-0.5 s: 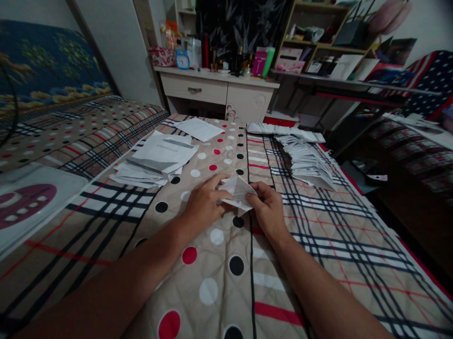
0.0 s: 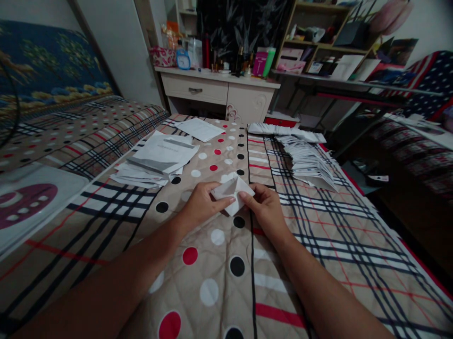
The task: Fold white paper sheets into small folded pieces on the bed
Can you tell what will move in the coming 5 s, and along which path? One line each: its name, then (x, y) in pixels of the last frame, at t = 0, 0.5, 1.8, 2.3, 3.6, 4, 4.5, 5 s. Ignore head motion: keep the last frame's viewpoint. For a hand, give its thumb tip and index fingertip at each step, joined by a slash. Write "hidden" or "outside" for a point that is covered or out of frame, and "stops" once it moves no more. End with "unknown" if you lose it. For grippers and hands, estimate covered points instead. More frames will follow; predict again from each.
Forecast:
folded white paper: (233, 193) (234, 200) (232, 208) (236, 205) (231, 186) (229, 201) (236, 208) (234, 206)
left hand: (235, 198)/(230, 196) (230, 195)/(231, 184) (238, 197)/(232, 186) (235, 193)/(232, 190) (229, 186)/(228, 191) (231, 187)/(228, 181) (240, 208)/(243, 186) (230, 199)/(242, 189)
right hand: (240, 192)/(243, 196) (239, 193)/(244, 202) (237, 195)/(240, 200) (246, 188)/(245, 200) (243, 206)/(234, 199) (238, 194)/(239, 195) (241, 193)/(247, 200) (237, 199)/(243, 200)

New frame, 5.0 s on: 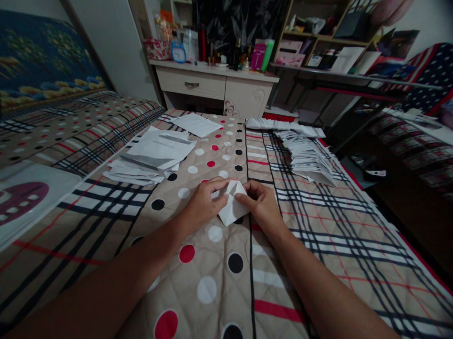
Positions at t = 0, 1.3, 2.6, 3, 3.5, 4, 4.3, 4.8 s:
folded white paper: (232, 202) (230, 208) (224, 198) (224, 202) (223, 201) (223, 202) (220, 199) (222, 197)
left hand: (228, 195)/(240, 185) (236, 196)/(232, 181) (227, 194)/(227, 174) (220, 197)/(223, 196) (213, 201)/(221, 205) (213, 207)/(219, 214) (222, 215)/(223, 190) (223, 212)/(220, 183)
right hand: (235, 195)/(241, 196) (234, 189)/(239, 196) (234, 195)/(239, 192) (238, 200)/(235, 198) (243, 206)/(234, 207) (238, 210)/(235, 211) (230, 207)/(233, 194) (229, 208)/(236, 184)

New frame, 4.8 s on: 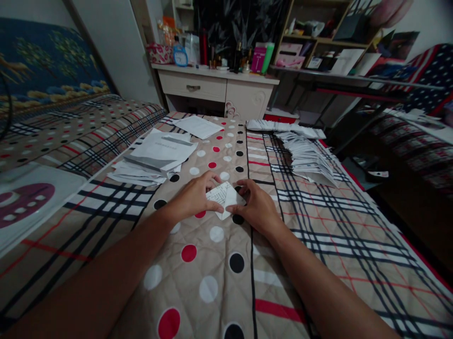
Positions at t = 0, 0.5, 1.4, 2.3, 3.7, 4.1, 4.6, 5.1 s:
folded white paper: (223, 198) (227, 196) (236, 180) (236, 184) (230, 212) stops
left hand: (224, 212)/(221, 184) (230, 203)/(220, 199) (232, 192)/(224, 164) (240, 199)/(232, 184) (221, 206)/(225, 207) (223, 210)/(226, 210) (227, 212)/(226, 212) (230, 207)/(219, 203)
right hand: (230, 209)/(237, 185) (230, 204)/(237, 206) (243, 185)/(248, 181) (242, 184)/(249, 175) (244, 211)/(233, 216) (244, 211)/(236, 218) (244, 214)/(239, 221) (246, 212)/(235, 213)

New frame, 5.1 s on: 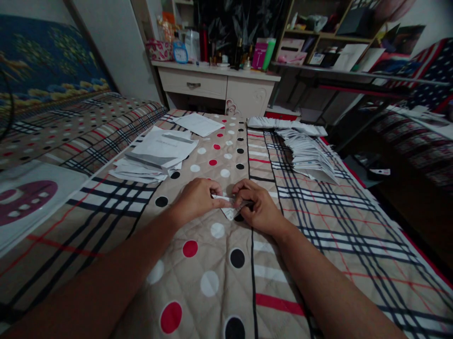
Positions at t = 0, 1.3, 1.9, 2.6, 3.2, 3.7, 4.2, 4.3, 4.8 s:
folded white paper: (229, 205) (226, 183) (223, 180) (226, 183) (234, 191) (239, 194) (233, 189) stops
left hand: (230, 204)/(220, 200) (224, 176)/(220, 173) (232, 184)/(231, 174) (236, 191)/(236, 179) (235, 199)/(240, 193) (227, 194)/(237, 193) (237, 197)/(232, 201) (236, 195)/(231, 199) (238, 193)/(230, 178)
right hand: (246, 209)/(236, 209) (237, 193)/(234, 188) (233, 193)/(232, 190) (229, 194)/(228, 191) (237, 194)/(231, 190) (242, 188)/(249, 201) (240, 186)/(246, 204) (241, 184)/(243, 201) (234, 188)/(241, 195)

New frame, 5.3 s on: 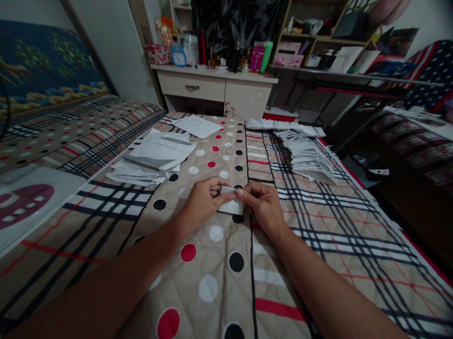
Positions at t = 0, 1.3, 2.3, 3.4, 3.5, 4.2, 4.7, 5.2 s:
folded white paper: (231, 201) (225, 190) (226, 197) (235, 193) (234, 192) (234, 194) (230, 195) (218, 181)
left hand: (237, 196)/(232, 188) (224, 178)/(222, 192) (235, 191)/(236, 193) (232, 204)/(223, 201) (228, 197)/(220, 199) (229, 197)/(230, 195) (227, 185)/(217, 199) (241, 195)/(235, 194)
right hand: (235, 190)/(243, 201) (221, 204)/(232, 218) (237, 195)/(236, 200) (253, 183)/(249, 183) (251, 181)/(249, 184) (233, 198)/(237, 196) (241, 187)/(240, 192) (235, 186)/(237, 194)

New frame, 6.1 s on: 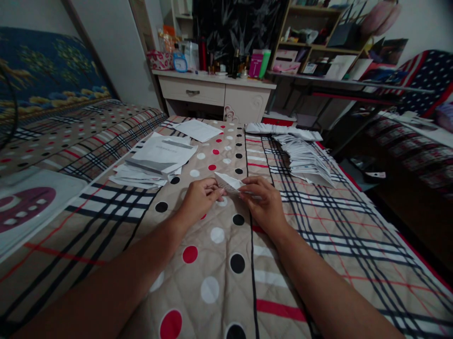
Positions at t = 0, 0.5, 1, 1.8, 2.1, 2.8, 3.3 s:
folded white paper: (230, 184) (240, 185) (313, 177) (312, 173) (314, 177) stops
left hand: (225, 190)/(226, 189) (224, 194)/(227, 186) (224, 194)/(229, 184) (225, 195)/(232, 192) (227, 195)/(233, 192) (182, 173)/(177, 149) (173, 177)/(166, 160)
right hand: (242, 193)/(237, 190) (256, 194)/(247, 193) (323, 186)/(317, 186) (317, 186)/(308, 177) unknown

